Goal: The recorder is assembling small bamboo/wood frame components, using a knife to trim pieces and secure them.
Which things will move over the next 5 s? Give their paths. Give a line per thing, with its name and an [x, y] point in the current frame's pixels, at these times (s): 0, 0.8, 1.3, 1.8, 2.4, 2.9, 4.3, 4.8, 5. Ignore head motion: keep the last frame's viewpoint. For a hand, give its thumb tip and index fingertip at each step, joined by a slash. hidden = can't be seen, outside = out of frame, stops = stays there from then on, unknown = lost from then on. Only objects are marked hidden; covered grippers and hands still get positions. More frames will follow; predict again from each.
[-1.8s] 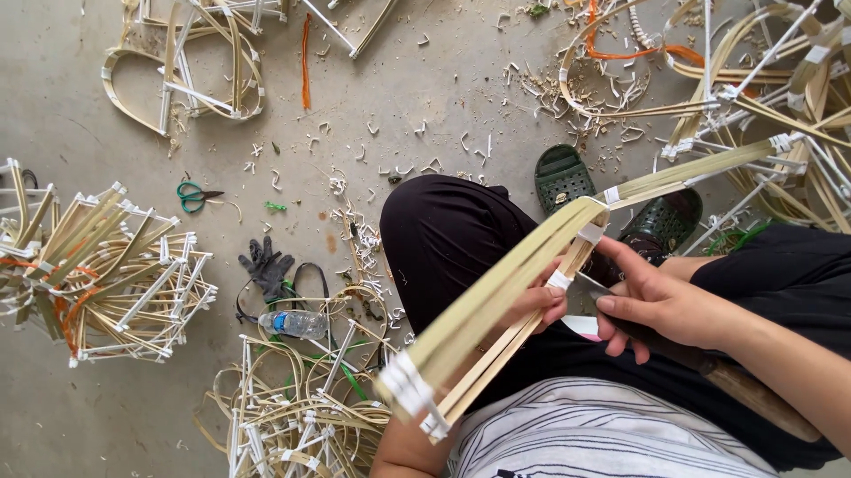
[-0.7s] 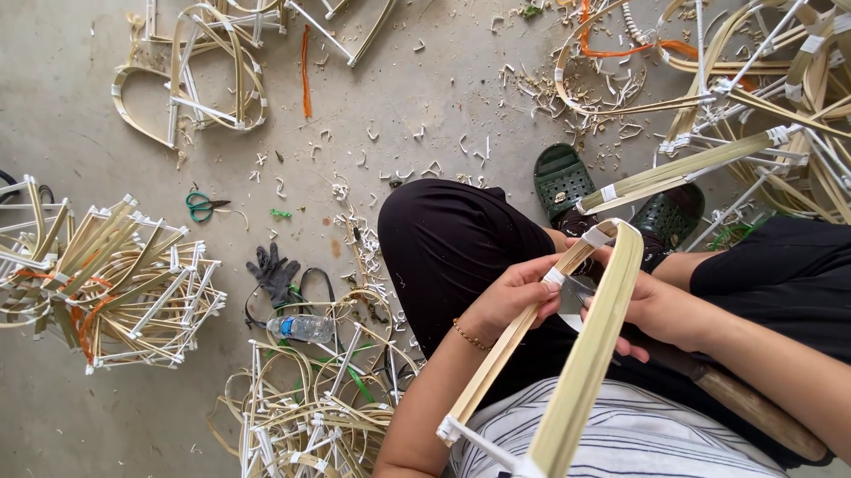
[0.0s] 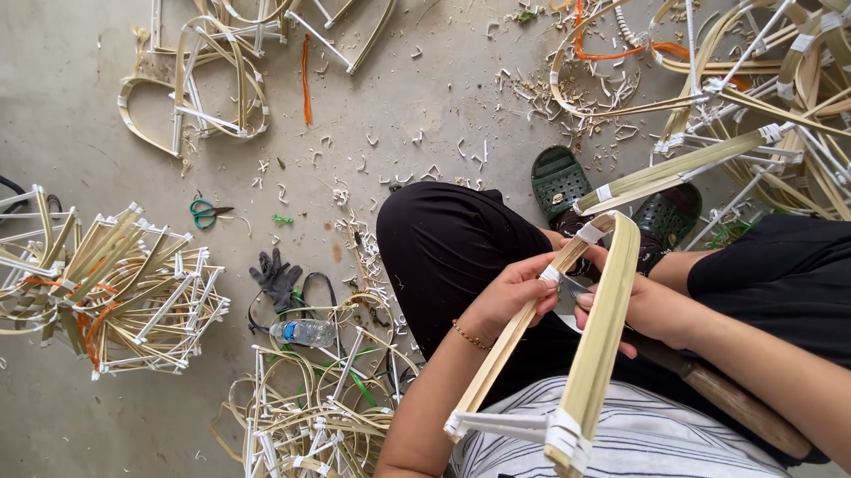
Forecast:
U-shaped bamboo frame with white bindings: [592, 325] [596, 308] [616, 300] [623, 319] [598, 293] [577, 272] [610, 254] [646, 230] [655, 195]
wooden-handled knife: [689, 370] [692, 354] [688, 350] [689, 356] [691, 346] [697, 348] [687, 326] [692, 316] [684, 329]
left hand: [555, 285]/[576, 258] [555, 278]/[575, 257] [556, 281]/[575, 261] [555, 282]/[574, 264] [555, 281]/[575, 265] [558, 282]/[577, 263] [554, 265]/[570, 254] [554, 282]/[560, 271] [559, 264]/[568, 250]
right hand: [581, 291]/[574, 240] [585, 278]/[573, 250] [583, 280]/[567, 256] [584, 282]/[566, 252] [585, 274]/[572, 260] [603, 272]/[589, 253] [592, 258]/[575, 241] [607, 235]/[593, 211] [594, 250]/[573, 230]

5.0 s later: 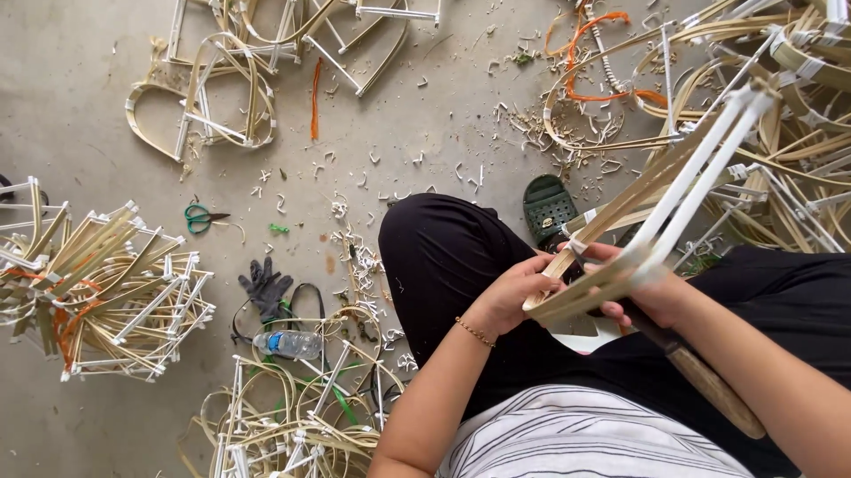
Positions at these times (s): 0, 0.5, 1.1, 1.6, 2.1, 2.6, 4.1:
U-shaped bamboo frame with white bindings: [645, 219] [633, 224] [626, 218] [633, 213] [615, 206] [533, 188] [611, 139]
wooden-handled knife: [672, 345] [664, 346] [668, 337] [677, 322] [707, 295] [644, 305] [684, 224]
left hand: [556, 279]/[563, 268] [548, 277]/[562, 269] [545, 287]/[566, 265] [546, 280]/[568, 261] [547, 275]/[566, 274] [532, 267]/[549, 250] [516, 176]/[525, 169]
right hand: [589, 268]/[568, 249] [573, 278]/[561, 264] [594, 263]/[584, 262] [595, 246]/[593, 228] [663, 205]/[652, 188] [588, 278]/[576, 233] [659, 183]/[661, 201]

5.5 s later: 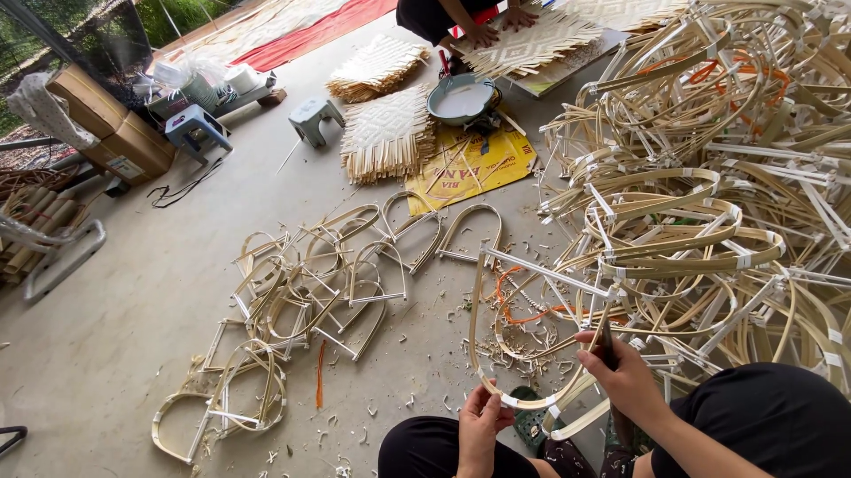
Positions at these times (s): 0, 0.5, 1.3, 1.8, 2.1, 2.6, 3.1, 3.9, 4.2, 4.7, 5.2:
U-shaped bamboo frame with white bindings: [539, 332] [544, 332] [546, 332] [547, 331] [547, 329] [549, 330] [545, 329] [510, 331] [480, 341] [508, 336] [543, 347]
wooden-handled knife: [616, 392] [622, 397] [623, 396] [622, 396] [621, 395] [623, 394] [621, 394] [589, 418] [606, 443] [606, 435] [615, 451]
left hand: [496, 393]/[497, 380] [497, 393]/[497, 380] [499, 393]/[500, 384] [499, 393]/[499, 383] [499, 393]/[499, 383] [500, 393]/[499, 383] [499, 391]/[499, 381] [501, 395]/[510, 384] [498, 406]/[510, 387] [502, 408]/[521, 389] [505, 417]/[517, 393]
right hand: [580, 355]/[576, 341] [591, 361]/[587, 351] [591, 362]/[587, 353] [591, 361]/[587, 353] [590, 361]/[586, 353] [591, 360]/[587, 351] [589, 359]/[585, 351] [573, 388]/[549, 373] [582, 392]/[564, 391] [586, 385]/[569, 387] [562, 390]/[542, 370]

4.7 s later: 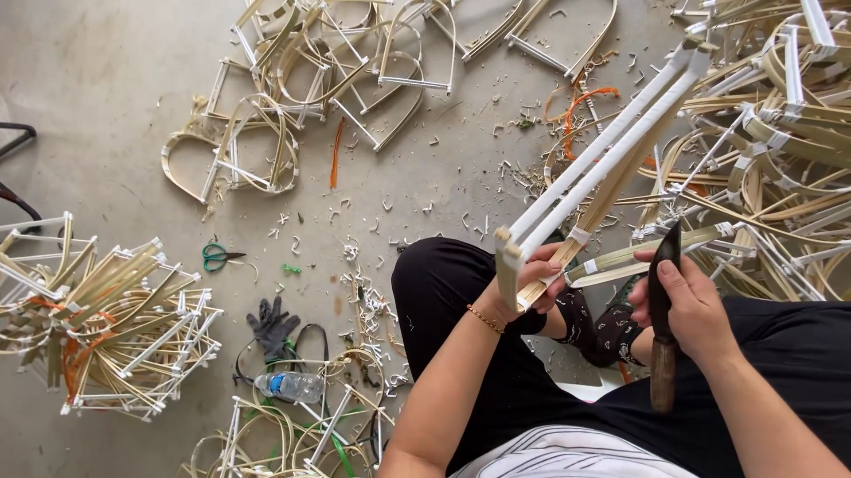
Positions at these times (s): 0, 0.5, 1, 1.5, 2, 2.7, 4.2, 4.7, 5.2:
U-shaped bamboo frame with white bindings: [592, 186] [629, 207] [646, 226] [687, 290] [695, 306] [680, 310] [664, 331] [692, 320] [663, 321]
wooden-handled knife: [664, 316] [670, 334] [685, 386] [708, 431] [711, 437] [722, 410] [679, 389] [681, 391] [666, 394]
left hand: [556, 265]/[582, 249] [551, 271]/[571, 249] [582, 304]/[594, 290] [577, 337]/[602, 316] [573, 339]/[597, 316] [579, 342]/[602, 324] [567, 311]/[572, 324] [568, 306]/[579, 321] [558, 307]/[564, 322]
right hand: [666, 263]/[639, 258] [634, 262]/[613, 232] [612, 306]/[591, 270] [619, 352]/[603, 296] [618, 348]/[600, 297] [627, 321]/[610, 289] [625, 335]/[609, 275] [601, 332]/[583, 272] [591, 331]/[572, 276]

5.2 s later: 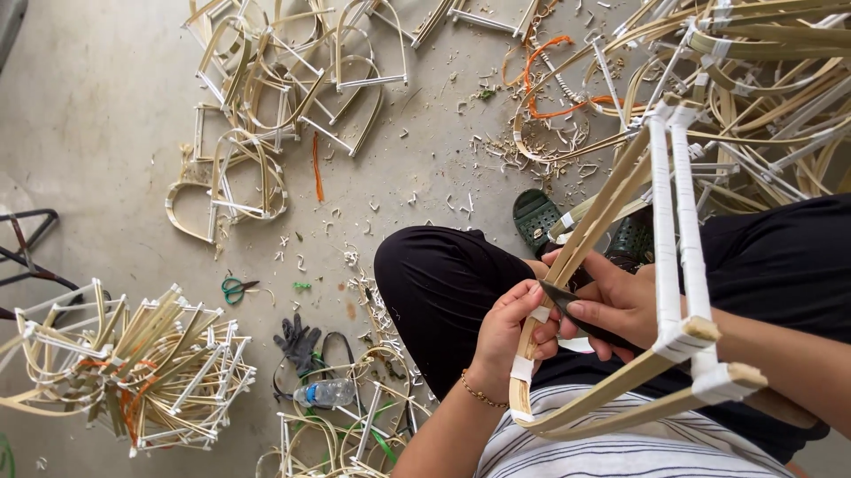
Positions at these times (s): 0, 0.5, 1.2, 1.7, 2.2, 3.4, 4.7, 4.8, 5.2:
U-shaped bamboo frame with white bindings: [638, 279] [568, 290] [597, 281] [633, 290] [640, 306] [626, 290] [518, 257] [586, 305] [630, 319]
wooden-handled knife: [652, 352] [726, 315] [689, 358] [694, 344] [686, 346] [689, 358] [618, 317] [654, 299] [758, 300]
left hand: [534, 285]/[543, 299] [521, 305]/[533, 317] [536, 298]/[547, 315] [511, 278]/[523, 278] [515, 283]/[525, 295] [529, 298]/[551, 302] [554, 243]/[566, 243] [552, 262]/[550, 235] [524, 315]/[545, 301]
right hand: [568, 303]/[543, 251] [612, 244]/[591, 207] [575, 308]/[545, 255] [603, 268]/[582, 237] [607, 281]/[577, 241] [581, 305]/[554, 274] [584, 246]/[568, 219] [619, 224]/[588, 210] [664, 218]/[636, 202]

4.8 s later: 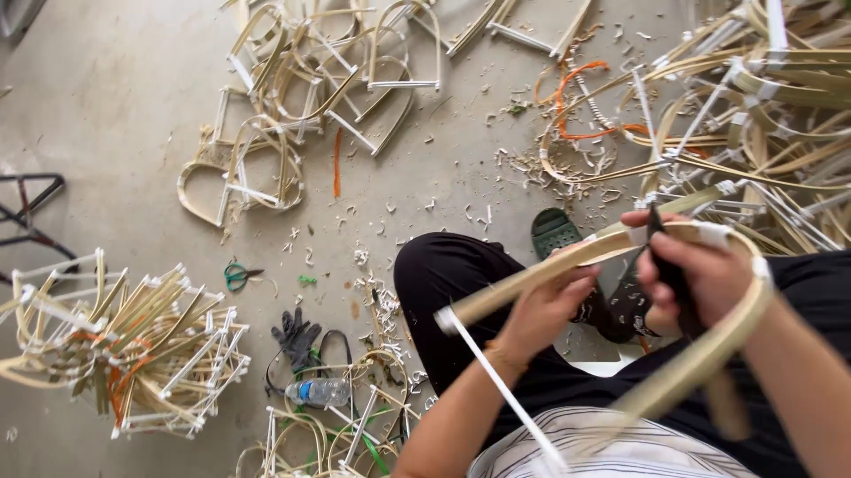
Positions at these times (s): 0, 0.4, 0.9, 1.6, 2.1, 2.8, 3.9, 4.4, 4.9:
U-shaped bamboo frame with white bindings: [618, 319] [664, 337] [616, 258] [565, 252] [616, 252] [617, 246] [656, 294] [579, 322] [580, 328]
wooden-handled knife: [691, 319] [802, 330] [708, 378] [698, 379] [690, 380] [694, 409] [727, 363] [727, 370] [699, 391]
left hand: [585, 273]/[584, 247] [554, 323]/[574, 312] [563, 300]/[583, 314] [569, 315]/[568, 307] [562, 305]/[573, 298] [558, 301]/[568, 304] [571, 336]/[584, 335] [570, 343]/[580, 314] [584, 318]/[600, 324]
right hand: [661, 241]/[629, 224] [708, 239]/[677, 222] [626, 304]/[598, 272] [611, 302]/[595, 266] [615, 302]/[609, 264] [622, 345]/[595, 330] [656, 301]/[646, 313] [644, 296]/[631, 276] [608, 328]/[588, 302]

